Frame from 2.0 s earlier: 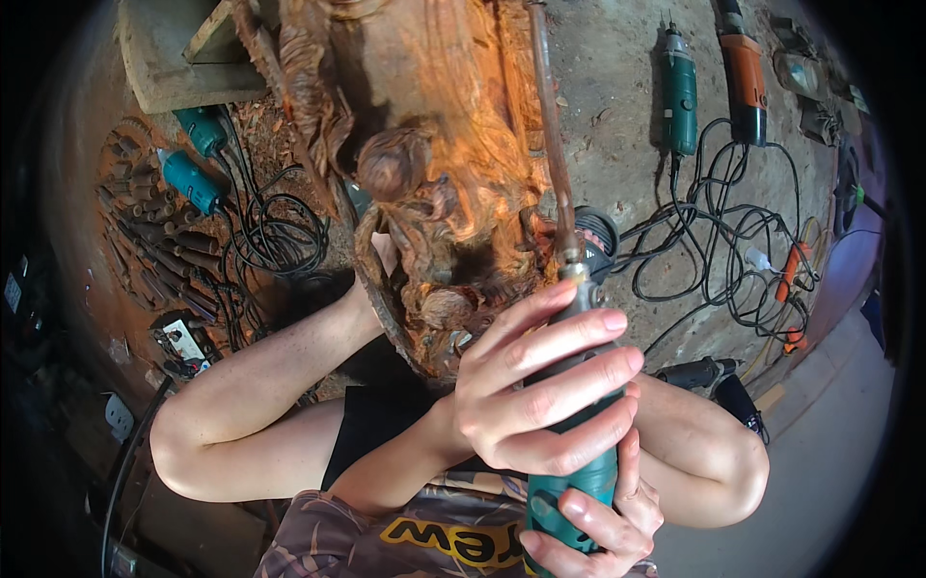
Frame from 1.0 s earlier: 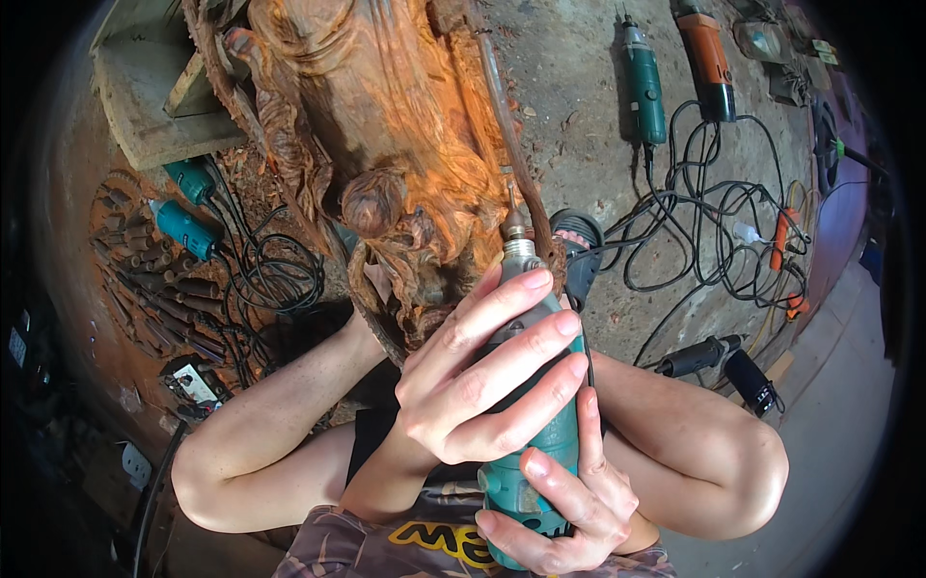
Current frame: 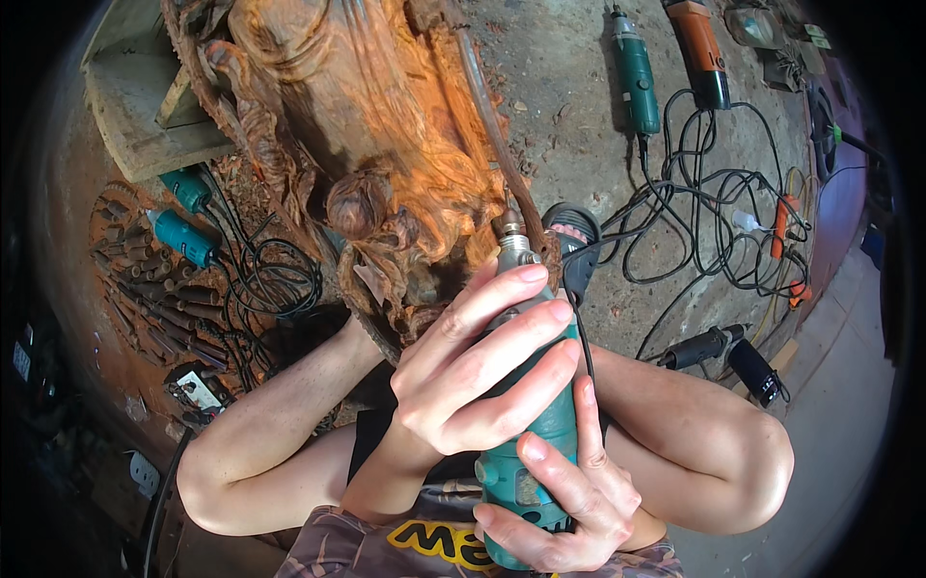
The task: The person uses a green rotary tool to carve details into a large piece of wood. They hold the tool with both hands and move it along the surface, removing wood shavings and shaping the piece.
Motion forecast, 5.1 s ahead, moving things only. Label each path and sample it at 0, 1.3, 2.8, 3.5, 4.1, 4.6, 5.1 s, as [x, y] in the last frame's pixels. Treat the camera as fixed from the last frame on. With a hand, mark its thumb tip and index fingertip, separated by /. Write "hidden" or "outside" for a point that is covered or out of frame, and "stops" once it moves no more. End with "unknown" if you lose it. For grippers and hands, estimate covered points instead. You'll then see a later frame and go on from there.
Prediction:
green rotary tool: [528, 387] [544, 404] [544, 395] [543, 394] [544, 398] [558, 406] [606, 394]
left hand: [557, 355]/[570, 349] [568, 368]/[581, 358] [574, 376]/[575, 359] [568, 375]/[579, 361] [573, 376]/[582, 370] [589, 381]/[601, 374] [626, 365]/[637, 353]
right hand: [530, 443]/[523, 471] [519, 485]/[505, 502] [507, 503]/[484, 510] [510, 501]/[494, 498] [535, 513]/[500, 504] [550, 520]/[531, 507] [549, 508]/[592, 511]

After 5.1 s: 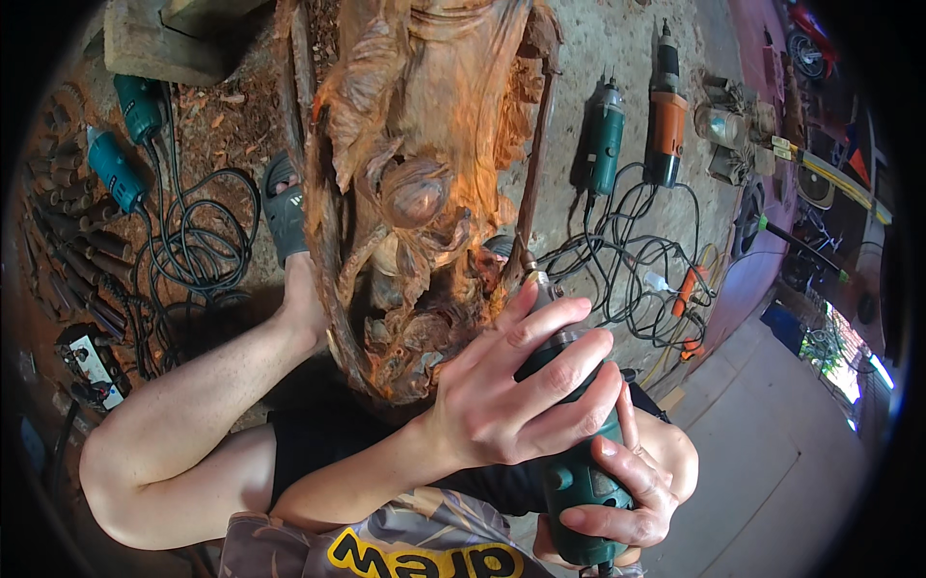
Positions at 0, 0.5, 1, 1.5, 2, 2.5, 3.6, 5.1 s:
green rotary tool: [573, 405] [655, 410] [660, 365] [683, 334] [703, 349] [556, 439] [521, 409] [524, 404]
left hand: [591, 380]/[609, 370] [677, 397]/[700, 382] [649, 344]/[674, 324] [672, 314]/[705, 289] [702, 327]/[731, 311] [584, 416]/[603, 415] [562, 373]/[582, 383] [556, 370]/[560, 373]
right hand: [517, 509]/[560, 506] [658, 541]/[712, 499] [668, 489]/[724, 427] [705, 476]/[764, 399] [703, 501]/[774, 392] [527, 519]/[542, 519] [502, 511]/[505, 515] [512, 491]/[528, 500]

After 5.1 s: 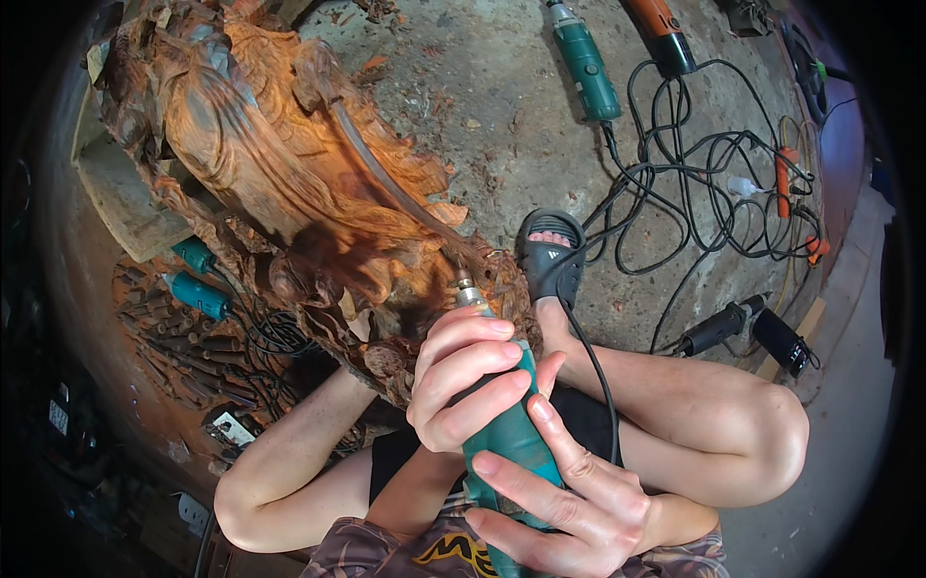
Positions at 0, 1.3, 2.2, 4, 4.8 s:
green rotary tool: [501, 412] [503, 421] [511, 427] [603, 423] [691, 390]
left hand: [566, 361]/[525, 376] [558, 369]/[539, 383] [564, 384]/[545, 381] [602, 406]/[599, 379] [674, 363]/[691, 333]
right hand: [510, 500]/[485, 515] [565, 391]/[510, 505] [499, 530]/[484, 495] [652, 511]/[664, 485] [743, 536]/[802, 404]

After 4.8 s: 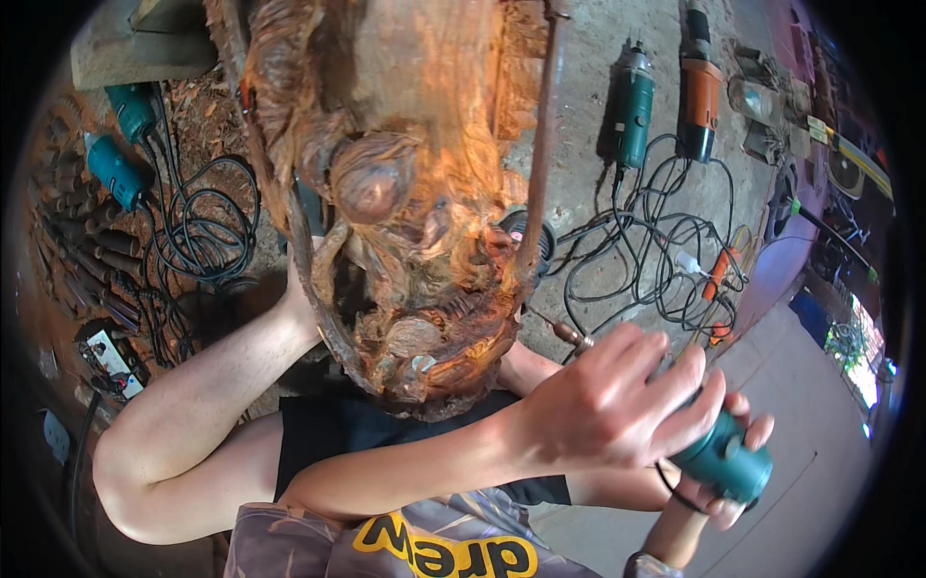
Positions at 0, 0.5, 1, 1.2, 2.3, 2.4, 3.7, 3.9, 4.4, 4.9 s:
green rotary tool: [677, 416] [666, 355] [665, 345] [661, 351] [647, 327] [635, 324] [624, 311] [632, 297] [631, 292] [667, 260]
left hand: [673, 393]/[704, 373] [645, 346]/[680, 315] [651, 329]/[680, 306] [647, 335]/[675, 314] [633, 320]/[658, 295] [618, 315]/[646, 289] [602, 306]/[647, 278] [611, 290]/[658, 264] [610, 285]/[656, 258] [650, 252]/[688, 225]
right hand: [703, 530]/[749, 440] [722, 445]/[730, 347] [719, 445]/[736, 344] [717, 451]/[732, 351] [697, 368]/[698, 299] [645, 370]/[674, 296] [637, 354]/[670, 285] [643, 345]/[679, 275] [647, 337]/[677, 266] [680, 318]/[712, 235]

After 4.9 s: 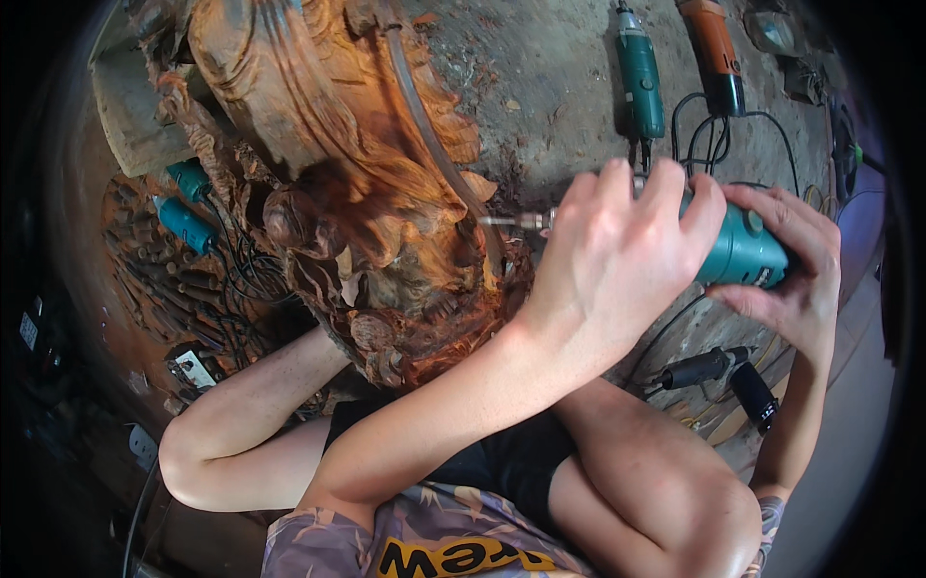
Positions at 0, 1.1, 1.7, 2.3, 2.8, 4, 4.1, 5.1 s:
green rotary tool: [676, 233] [677, 200] [678, 170] [641, 137] [706, 326] [591, 48] [594, 42] [585, 65]
large carved wooden sculpture: [347, 152] [347, 152] [347, 152] [347, 152] [347, 152] [327, 145] [331, 138] [305, 160]
left hand: [653, 226]/[688, 184] [635, 200]/[678, 143] [635, 180]/[672, 110] [608, 149]/[641, 81] [698, 317]/[737, 294] [302, 295]/[294, 267] [296, 286]/[294, 258] [273, 283]/[301, 260]
right hand: [708, 302]/[727, 190] [713, 265]/[723, 152] [713, 223]/[705, 122] [691, 190]/[676, 95] [761, 365]/[761, 325] [561, 60]/[593, 56] [562, 57]/[599, 50] [453, 228]/[431, 226]

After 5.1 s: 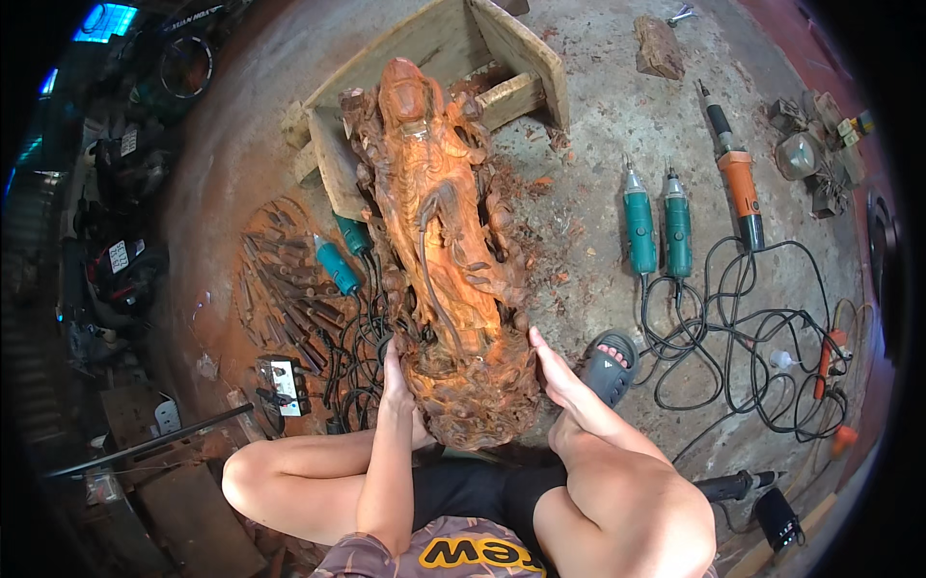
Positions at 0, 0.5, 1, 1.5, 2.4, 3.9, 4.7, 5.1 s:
green rotary tool: [638, 224] [638, 224] [638, 224] [638, 224] [637, 212] [473, 423] [451, 360] [450, 364]
large carved wooden sculpture: [446, 260] [466, 271] [453, 274] [454, 274] [457, 264] stops
left hand: [392, 337]/[415, 331] [427, 341]/[445, 337] [362, 293]/[374, 289] [384, 253]/[389, 248] [396, 287]/[400, 281] [500, 378]/[499, 404] [469, 336]/[469, 331] [470, 336]/[465, 329]
right hand: [533, 334]/[518, 333] [529, 394]/[558, 334] [508, 408]/[556, 345] [508, 396]/[550, 340] [626, 237]/[654, 213] [467, 523]/[498, 475] [446, 442]/[473, 427] [443, 441]/[476, 438]

